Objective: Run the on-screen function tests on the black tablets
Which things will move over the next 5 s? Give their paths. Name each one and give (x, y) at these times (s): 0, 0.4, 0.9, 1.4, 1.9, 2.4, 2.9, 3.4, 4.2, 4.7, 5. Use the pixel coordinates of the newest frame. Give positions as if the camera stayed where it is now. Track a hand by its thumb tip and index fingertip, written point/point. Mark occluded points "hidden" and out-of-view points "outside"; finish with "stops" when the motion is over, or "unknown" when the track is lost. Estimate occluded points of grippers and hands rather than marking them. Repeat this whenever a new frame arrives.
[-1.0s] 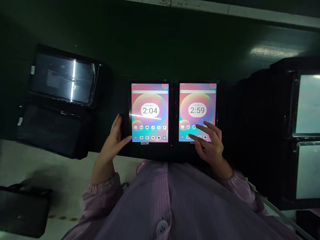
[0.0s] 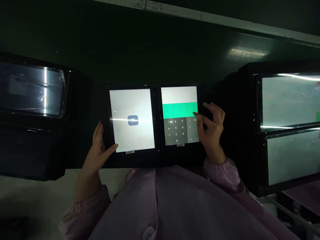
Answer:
left hand: (120, 142)/(100, 120) (100, 123)/(94, 115) (89, 121)/(90, 128) (94, 123)/(89, 139) (89, 116)/(92, 137) (98, 114)/(102, 108) (108, 118)/(109, 108) (119, 123)/(113, 108) (125, 125)/(114, 105) (118, 121)/(111, 106) (119, 117)/(115, 107)
right hand: (199, 116)/(190, 113) (197, 112)/(189, 110) (186, 121)/(179, 121) (180, 121)/(172, 118) (190, 115)/(183, 111) (189, 116)/(181, 112) (154, 119)/(146, 115) (159, 118)/(151, 113) (152, 119)/(145, 115) (151, 120)/(144, 117) (184, 104)/(178, 100)

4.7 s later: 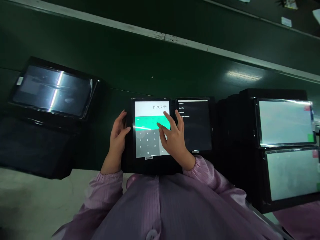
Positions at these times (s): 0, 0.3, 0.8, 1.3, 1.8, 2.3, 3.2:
left hand: (132, 127)/(126, 113) (132, 124)/(130, 115) (135, 111)/(130, 100) (129, 114)/(124, 102) (127, 116)/(120, 105) (125, 118)/(121, 105) (127, 111)/(125, 101)
right hand: (161, 128)/(154, 125) (193, 117)/(186, 113) (219, 116)/(218, 110) (216, 119)/(215, 115) (173, 140)/(169, 136) (194, 129)/(189, 127) (188, 118)/(183, 112)

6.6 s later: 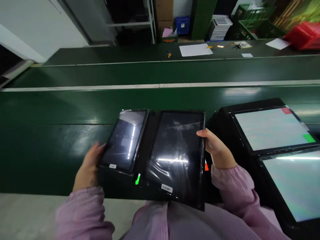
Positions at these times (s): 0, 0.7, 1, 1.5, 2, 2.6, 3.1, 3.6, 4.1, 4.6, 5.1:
black tray with two tablets: (154, 152) (169, 157) (171, 156) (170, 154) (166, 156) (164, 157) stops
left hand: (99, 140)/(110, 144) (149, 149)/(142, 137) (157, 131)/(152, 123) (156, 132)/(152, 124) (123, 161)/(122, 154) (126, 166)/(123, 154) (135, 179)/(122, 157) (128, 158)/(116, 148) (133, 180)/(115, 164) (132, 172)/(100, 161) (141, 180)/(113, 162)
right hand: (193, 131)/(194, 136) (199, 139)/(201, 129) (200, 137)/(202, 129) (200, 136)/(200, 129) (205, 148)/(203, 142) (210, 154)/(205, 151) (204, 163)/(196, 163) (201, 162)/(193, 156) (200, 174)/(193, 174) (200, 169)/(191, 167) (196, 177)/(189, 178)

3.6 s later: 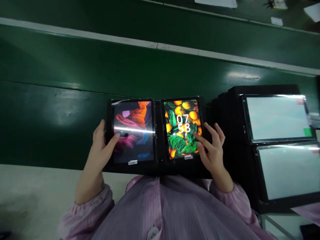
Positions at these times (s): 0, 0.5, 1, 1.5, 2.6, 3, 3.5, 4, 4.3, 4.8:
left hand: (115, 131)/(101, 118) (122, 153)/(101, 136) (120, 145)/(81, 131) (131, 154)/(98, 133) (119, 154)/(101, 134) (119, 153)/(103, 134) (121, 151)/(103, 134) (118, 146)/(102, 137) (114, 144)/(102, 137) (112, 145)/(101, 136)
right hand: (197, 141)/(190, 135) (195, 152)/(187, 152) (194, 148)/(186, 145) (189, 155)/(182, 155) (180, 155)/(173, 156) (181, 157)/(174, 159) (185, 152)/(178, 155) (195, 126)/(188, 123) (197, 125)/(191, 122) (194, 132)/(187, 132)

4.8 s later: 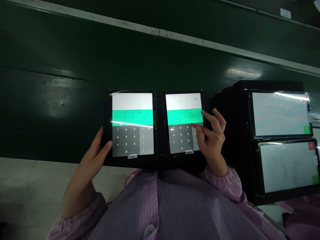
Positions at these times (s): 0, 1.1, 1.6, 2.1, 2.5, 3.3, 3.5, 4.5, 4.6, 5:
left hand: (111, 138)/(99, 129) (111, 137)/(99, 128) (111, 131)/(104, 125) (109, 133)/(107, 125) (109, 127)/(106, 116) (114, 125)/(107, 112) (112, 126)/(108, 114) (109, 117)/(107, 108) (110, 111)/(108, 103) (112, 105)/(109, 99)
right hand: (196, 126)/(188, 127) (198, 119)/(191, 117) (194, 118)/(186, 118) (146, 122)/(139, 119) (149, 121)/(143, 118) (146, 122)/(139, 118) (150, 121)/(144, 118) (186, 112)/(179, 108) (190, 112)/(182, 107) (197, 119)/(187, 117)

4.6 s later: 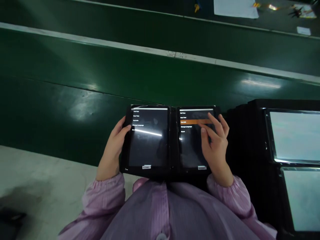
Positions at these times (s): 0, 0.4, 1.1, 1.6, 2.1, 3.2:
left hand: (129, 123)/(128, 115) (131, 118)/(129, 111) (128, 129)/(126, 120) (129, 130)/(127, 120) (132, 126)/(125, 115) (132, 124)/(130, 116)
right hand: (203, 128)/(195, 123) (209, 136)/(200, 133) (187, 147)/(181, 147) (201, 138)/(192, 139) (195, 125)/(191, 119) (204, 132)/(196, 127)

